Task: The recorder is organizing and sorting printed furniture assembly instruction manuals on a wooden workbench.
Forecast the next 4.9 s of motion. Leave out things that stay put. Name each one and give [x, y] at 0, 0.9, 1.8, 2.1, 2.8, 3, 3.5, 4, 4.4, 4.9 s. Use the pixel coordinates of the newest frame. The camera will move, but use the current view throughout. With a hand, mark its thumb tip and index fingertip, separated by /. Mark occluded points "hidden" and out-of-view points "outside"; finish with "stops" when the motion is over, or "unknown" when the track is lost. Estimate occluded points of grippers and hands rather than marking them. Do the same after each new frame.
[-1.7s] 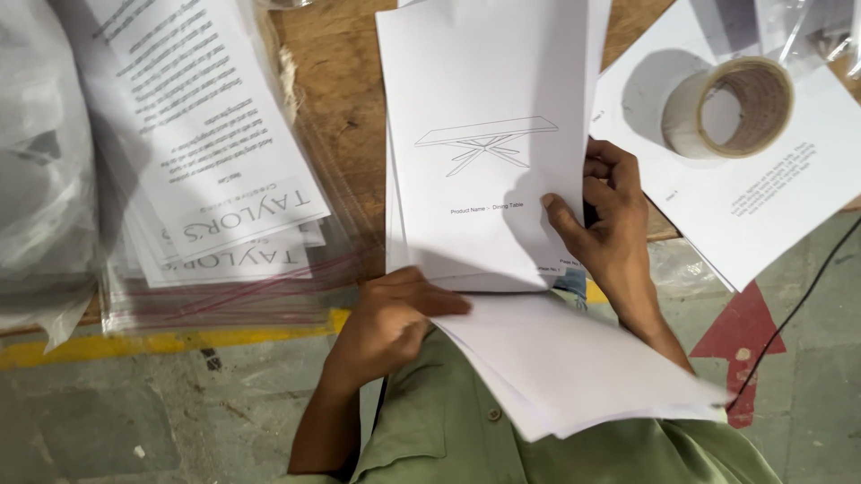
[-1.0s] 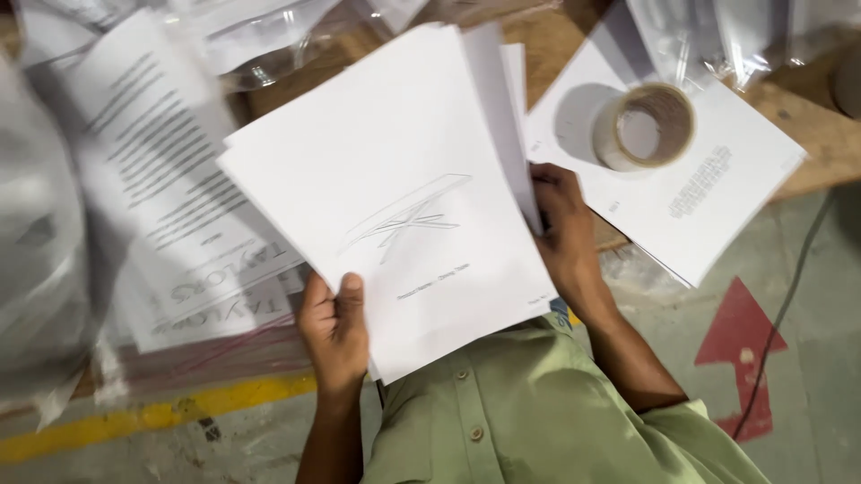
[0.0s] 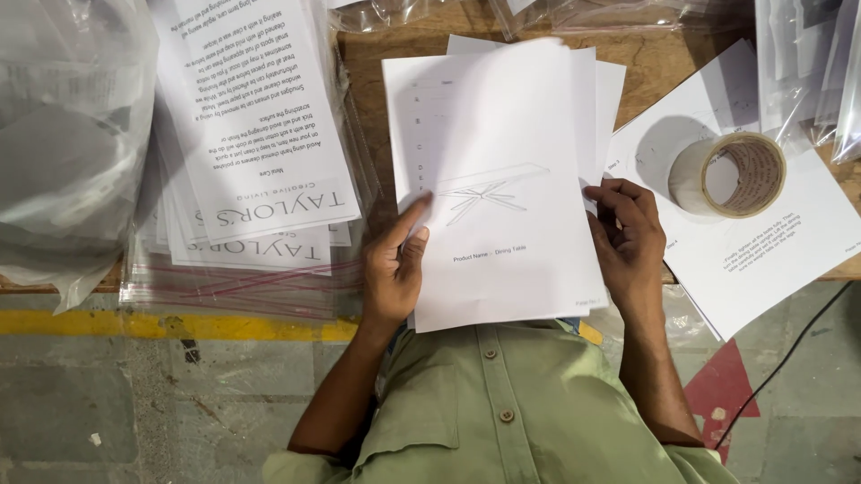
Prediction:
dining table manual page set: [491, 195] [520, 239] [498, 238] [497, 240] [522, 211] [526, 206] [517, 212] [488, 234] [492, 229] [487, 235]
left hand: [427, 232]/[425, 197] [443, 262]/[436, 246] [438, 257]/[434, 249] [436, 253]/[433, 245] [436, 248]/[441, 235] [437, 251]/[443, 236] [422, 260]/[443, 244] [447, 263]/[445, 251] [444, 258]/[446, 252] [445, 256]/[441, 250]
right hand: [587, 215]/[589, 192] [604, 201]/[585, 201] [575, 222]/[598, 176] [564, 234]/[569, 214] [590, 230]/[585, 211] [586, 234]/[579, 219] [582, 231]/[601, 187] [561, 229]/[606, 175] [563, 227]/[609, 177] [562, 229]/[597, 180]

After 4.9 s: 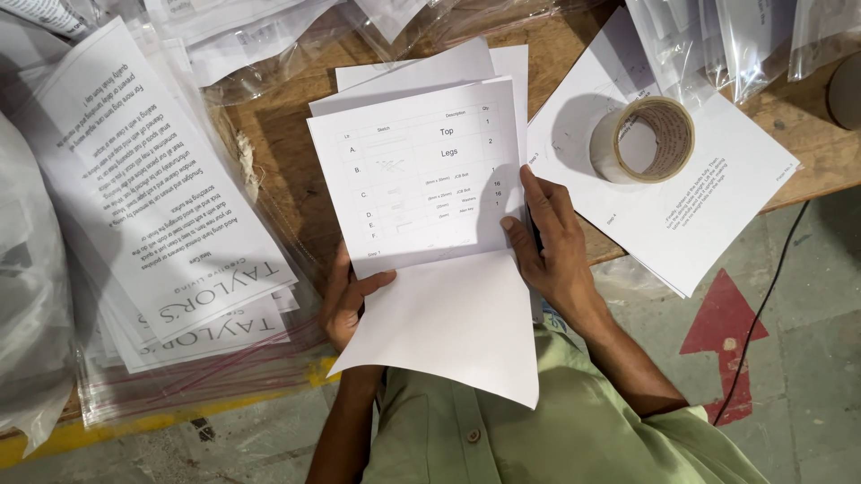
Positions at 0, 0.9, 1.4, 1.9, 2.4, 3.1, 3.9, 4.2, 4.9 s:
dining table manual page set: [433, 249] [428, 253] [437, 252] [447, 251] [451, 249] [457, 245] [455, 244] [463, 263] [489, 334]
left hand: [398, 280]/[393, 274] [352, 262]/[351, 241] [364, 282]/[362, 266] [397, 281]/[380, 278] [399, 280]/[392, 275] [388, 269]/[392, 269] [414, 277]/[389, 270] [378, 279]/[338, 254] [421, 305]/[411, 283]
right hand: [506, 224]/[524, 169] [509, 258]/[508, 253] [538, 252]/[518, 255] [528, 248]/[523, 248] [523, 249]/[520, 235] [528, 247]/[522, 231] [525, 248]/[519, 235] [536, 240]/[527, 242] [554, 197]/[522, 187]

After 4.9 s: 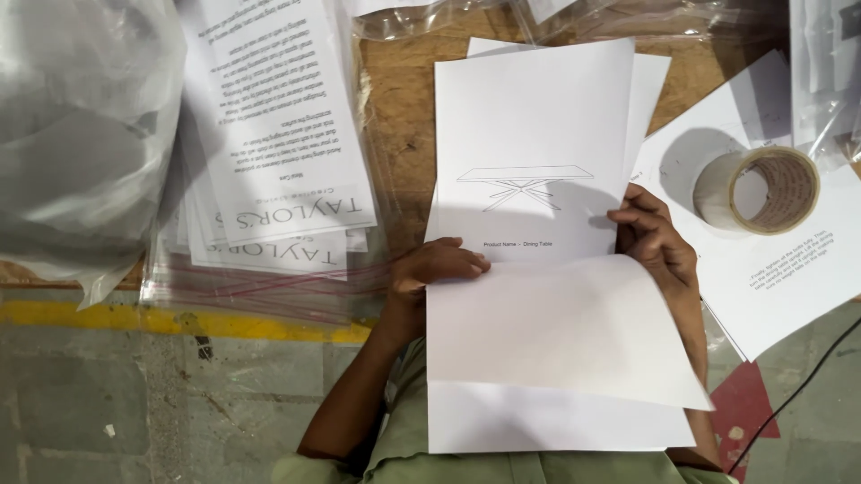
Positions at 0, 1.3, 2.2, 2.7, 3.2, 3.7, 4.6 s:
dining table manual page set: [545, 343] [308, 107] [288, 110] [276, 123] stops
dining table cover sheet: [531, 168] [534, 194] [533, 196] [524, 183] [519, 185] [506, 287] [500, 350]
dining table cover sheet: hidden hidden hidden hidden hidden [516, 182] [483, 178]
left hand: [475, 298]/[473, 274] [262, 146]/[260, 123] [249, 190]/[207, 166] [491, 253]/[465, 196] [478, 239]/[444, 169] [471, 237]/[377, 182] [468, 275]/[461, 275]
right hand: [647, 231]/[612, 214] [652, 242]/[624, 217] [640, 240]/[628, 219] [592, 225]/[625, 183] [587, 223]/[612, 186] [563, 280]/[575, 265] [585, 186]/[617, 143]

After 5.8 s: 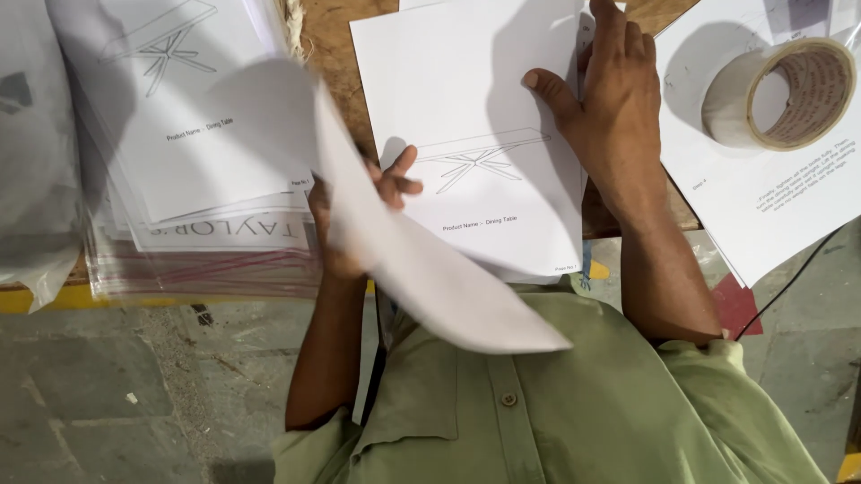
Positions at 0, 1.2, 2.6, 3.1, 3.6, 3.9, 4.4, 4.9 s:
dining table cover sheet: [397, 255] [428, 295] [454, 235] [487, 217] [487, 248] [437, 299] [440, 203] [484, 224]
dining table cover sheet: [471, 141] [481, 114] [524, 117] stops
parts list sheet: hidden [594, 27] [585, 73] [739, 15] [684, 50] [558, 69] [515, 110] hidden
left hand: [361, 198]/[386, 189] [428, 199]/[448, 192] [407, 204]/[420, 201] [424, 198]/[419, 218] [428, 210]/[433, 196] [391, 210]/[391, 169] [402, 208]/[403, 203] [434, 210]/[423, 195]
right hand: [524, 83]/outside [544, 77]/outside [585, 44]/[594, 32] outside outside outside [571, 119]/[587, 89] [731, 276]/[771, 250]

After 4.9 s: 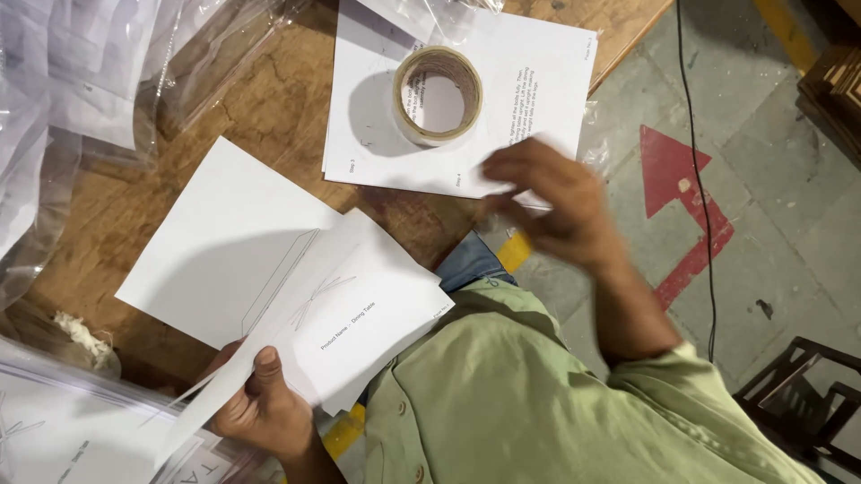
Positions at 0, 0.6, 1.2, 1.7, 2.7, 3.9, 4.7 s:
dining table cover sheet: [323, 316] [323, 312] [329, 312] [330, 306] [343, 288] [344, 295] [340, 289]
assembly steps sheet: [464, 108] [464, 108] [470, 117] [469, 122] [455, 140] [549, 74] [578, 82]
roll of clear tape: [436, 97] [436, 97] [436, 97] [436, 97] [436, 97] [508, 100] [512, 108]
left hand: [265, 346]/[255, 339] [261, 344]/[250, 337] [264, 345]/[254, 339] [268, 344]/[258, 339] [273, 331]/[260, 324] stops
right hand: [494, 212]/[485, 181] [561, 201]/[554, 141] [563, 88]/[596, 38] [526, 149]/[528, 136] [552, 97]/[582, 19] [652, 58]/[665, 10] [682, 65]/outside

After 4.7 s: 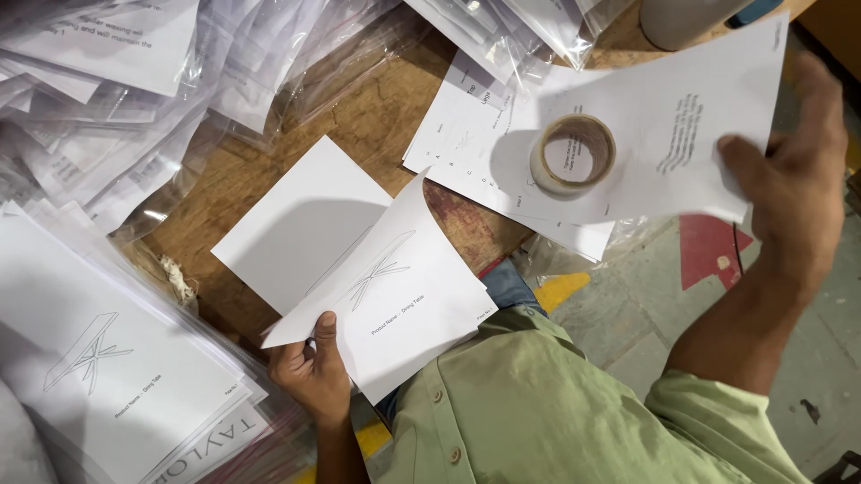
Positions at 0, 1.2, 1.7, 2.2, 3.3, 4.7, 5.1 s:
dining table cover sheet: [390, 289] [387, 292] [391, 296] [381, 276] [374, 321] [356, 325] [350, 326]
parts list sheet: hidden hidden hidden [315, 253] [340, 262] [288, 273] [242, 303]
assembly steps sheet: [646, 134] [709, 59] hidden hidden [457, 61] [356, 141] [334, 276]
roll of clear tape: [573, 156] [589, 115] [527, 116] stops
left hand: [328, 314]/[318, 307] [327, 315]/[319, 311] [328, 313]/[317, 306] [323, 296]/[314, 287] [289, 340]/[284, 336] [271, 338]/[253, 341] [269, 332]/[250, 330]
right hand: [733, 141]/[797, 73] [818, 71]/[795, 81] unknown

